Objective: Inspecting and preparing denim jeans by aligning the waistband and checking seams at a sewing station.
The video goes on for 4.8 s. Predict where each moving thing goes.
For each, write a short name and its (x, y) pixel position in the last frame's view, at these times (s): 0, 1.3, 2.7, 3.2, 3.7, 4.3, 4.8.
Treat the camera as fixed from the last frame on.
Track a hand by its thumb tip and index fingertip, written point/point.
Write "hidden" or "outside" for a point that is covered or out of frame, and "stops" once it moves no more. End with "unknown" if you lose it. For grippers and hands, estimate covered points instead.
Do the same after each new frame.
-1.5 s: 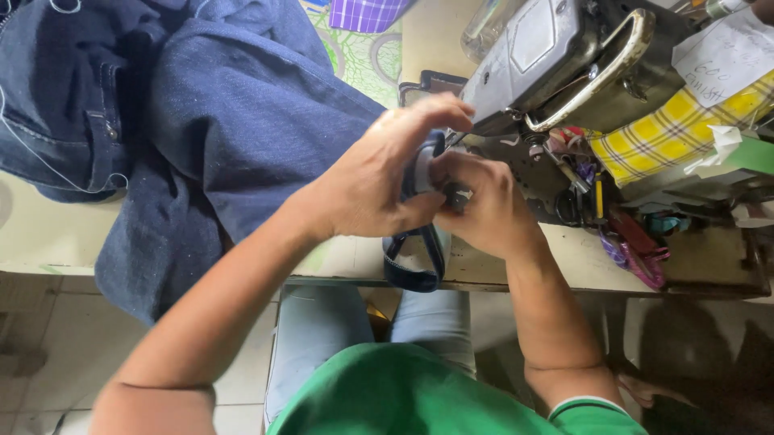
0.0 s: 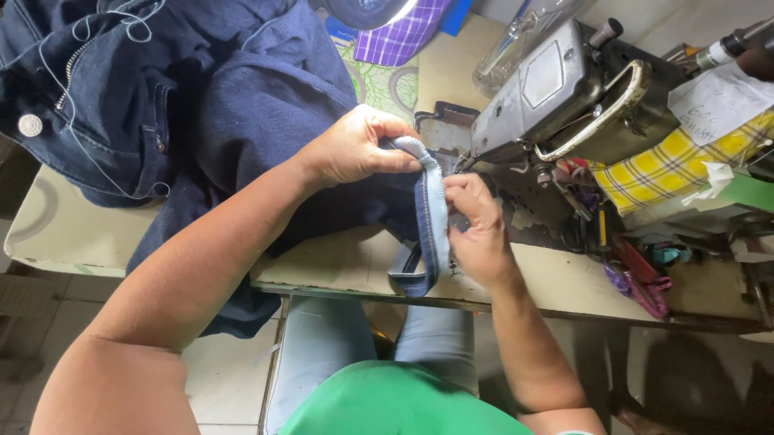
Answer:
dark blue denim jeans: (236, 139) (236, 139) (236, 139) (236, 139) (253, 121) (255, 138) (251, 140)
denim hem strip loop: (428, 217) (425, 231) (430, 237) (430, 242) (429, 263) (418, 256) (420, 260)
left hand: (420, 167)/(427, 153) (424, 200)/(433, 190) (416, 206)/(424, 196) (417, 225)/(428, 214) (437, 199)/(429, 200) (423, 223)/(435, 206) (427, 214)/(435, 198)
right hand: (422, 216)/(425, 200) (441, 201)/(438, 201) (439, 207)/(433, 206) (442, 224)/(437, 223) (404, 238)/(405, 229) (477, 240)/(455, 213) (490, 248)/(494, 213)

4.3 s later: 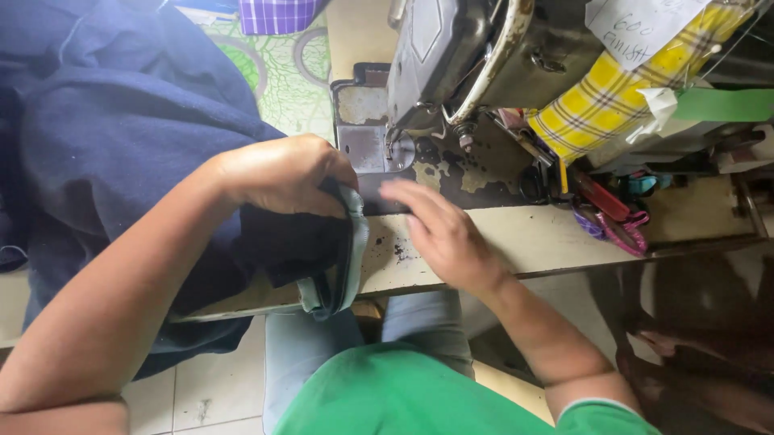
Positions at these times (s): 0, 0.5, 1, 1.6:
dark blue denim jeans: (139, 157) (135, 160) (139, 170) (140, 175)
denim hem strip loop: (346, 254) (350, 258) (369, 251) (413, 249)
left hand: (343, 217)/(357, 193) (345, 206)/(357, 183) (371, 196)/(380, 174) (401, 196)/(405, 179)
right hand: (411, 221)/(379, 197) (437, 222)/(434, 181) (412, 218)/(405, 201) (414, 212)/(413, 193)

